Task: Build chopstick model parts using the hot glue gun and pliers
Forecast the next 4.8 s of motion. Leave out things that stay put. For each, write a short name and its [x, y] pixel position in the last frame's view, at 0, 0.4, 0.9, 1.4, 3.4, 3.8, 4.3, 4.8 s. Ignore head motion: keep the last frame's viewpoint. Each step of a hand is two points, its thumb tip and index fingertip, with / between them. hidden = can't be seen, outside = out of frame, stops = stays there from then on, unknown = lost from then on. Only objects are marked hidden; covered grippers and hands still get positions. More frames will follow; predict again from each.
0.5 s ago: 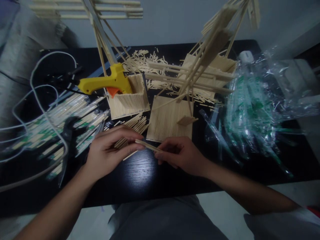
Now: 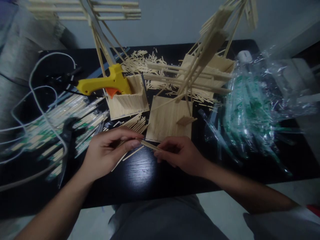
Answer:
left hand: [137, 142]/[141, 138] [131, 135]/[139, 128] [133, 144]/[142, 143] [125, 132]/[122, 135] [117, 124]/[116, 145] [138, 142]/[142, 133] [146, 152]/[145, 147] [145, 150]/[144, 147]
right hand: [153, 155]/[156, 155] [152, 153]/[156, 154] [152, 157]/[156, 157] [152, 160]/[156, 158] [152, 154]/[159, 154] [151, 155]/[159, 156] [151, 164]/[157, 161] [151, 162]/[153, 160]

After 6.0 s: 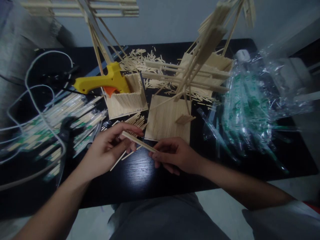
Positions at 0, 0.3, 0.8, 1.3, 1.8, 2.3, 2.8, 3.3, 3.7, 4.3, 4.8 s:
glued pair of wooden chopsticks: [146, 145] [145, 148] [142, 153] [150, 140] [158, 140] [158, 139] [164, 132] [161, 128] [159, 129] stops
left hand: [136, 140]/[140, 133] [135, 137]/[140, 131] [141, 148]/[148, 131] [136, 134]/[135, 141] [142, 151]/[143, 149] [148, 162]/[152, 140] [134, 138]/[134, 142] [118, 125]/[116, 120] [113, 116]/[105, 117] [121, 122]/[118, 120] [107, 118]/[108, 131]
right hand: [150, 157]/[152, 158] [150, 158]/[151, 160] [150, 163]/[149, 164] [155, 144]/[149, 156] [158, 137]/[154, 150] [160, 137]/[158, 152] [166, 129]/[163, 142] [163, 131]/[159, 142] [161, 132]/[159, 144] stops

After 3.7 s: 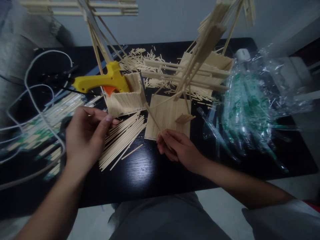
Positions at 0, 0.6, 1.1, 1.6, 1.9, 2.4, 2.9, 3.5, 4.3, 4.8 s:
glued pair of wooden chopsticks: [158, 128] [157, 129] [157, 129] [157, 130] [157, 130] [157, 130] [157, 130] [155, 131] [144, 149] [143, 147]
left hand: [113, 115]/[105, 116] [121, 121]/[118, 119] [107, 117]/[108, 130] [124, 125]/[121, 125] [125, 126]/[119, 129] [119, 122]/[111, 123] [125, 126]/[122, 126] [118, 120]/[117, 115] [144, 152]/[144, 146] [141, 148]/[140, 143]
right hand: [161, 132]/[159, 143] [161, 133]/[158, 145] [161, 133]/[158, 145] [161, 133]/[158, 145] [160, 133]/[158, 145] [160, 133]/[158, 146] [160, 132]/[158, 145] [159, 135]/[157, 146] [148, 161]/[154, 159] [149, 161]/[155, 158]

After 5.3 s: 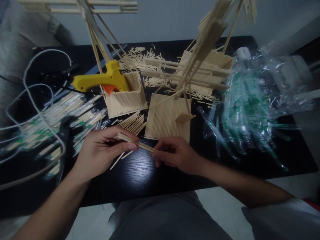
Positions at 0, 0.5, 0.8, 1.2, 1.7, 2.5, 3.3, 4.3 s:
left hand: [137, 145]/[135, 142] [149, 152]/[147, 148] [148, 151]/[147, 149] [149, 151]/[147, 148] [144, 147]/[143, 145] [144, 147]/[143, 145] [145, 146]/[143, 145] [147, 153]/[148, 138]
right hand: [149, 157]/[155, 159] [150, 156]/[148, 157] [151, 155]/[152, 163] [151, 154]/[151, 161] [151, 153]/[150, 157] stops

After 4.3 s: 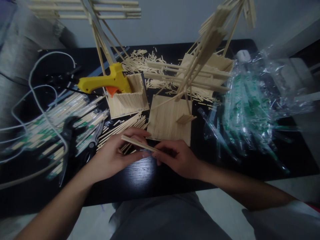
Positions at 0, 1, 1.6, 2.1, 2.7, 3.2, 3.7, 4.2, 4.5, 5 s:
glued pair of wooden chopsticks: [145, 146] [157, 129] [157, 129] [157, 130] stops
left hand: [149, 154]/[149, 139] [132, 133]/[129, 148] [118, 119]/[113, 119] [97, 107]/[92, 113] [116, 117]/[111, 120] unknown
right hand: [152, 154]/[153, 158] [162, 135]/[153, 144] [161, 135]/[154, 143] [161, 136]/[156, 144] stops

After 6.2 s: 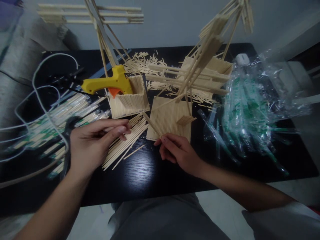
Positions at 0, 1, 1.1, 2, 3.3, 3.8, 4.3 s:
glued pair of wooden chopsticks: [156, 131] [153, 136] [152, 137] [146, 148] [148, 150] [140, 140] [135, 142]
left hand: [125, 126]/[124, 121] [119, 120]/[116, 114] [116, 119]/[118, 122] [144, 149]/[141, 147] [147, 149]/[142, 145] [137, 136]/[134, 132] [146, 151]/[144, 150]
right hand: [161, 137]/[157, 147] [156, 144]/[156, 150] [154, 146]/[155, 150] [149, 159]/[154, 160] [152, 155]/[152, 160] [155, 156]/[149, 162] [153, 159]/[149, 167]

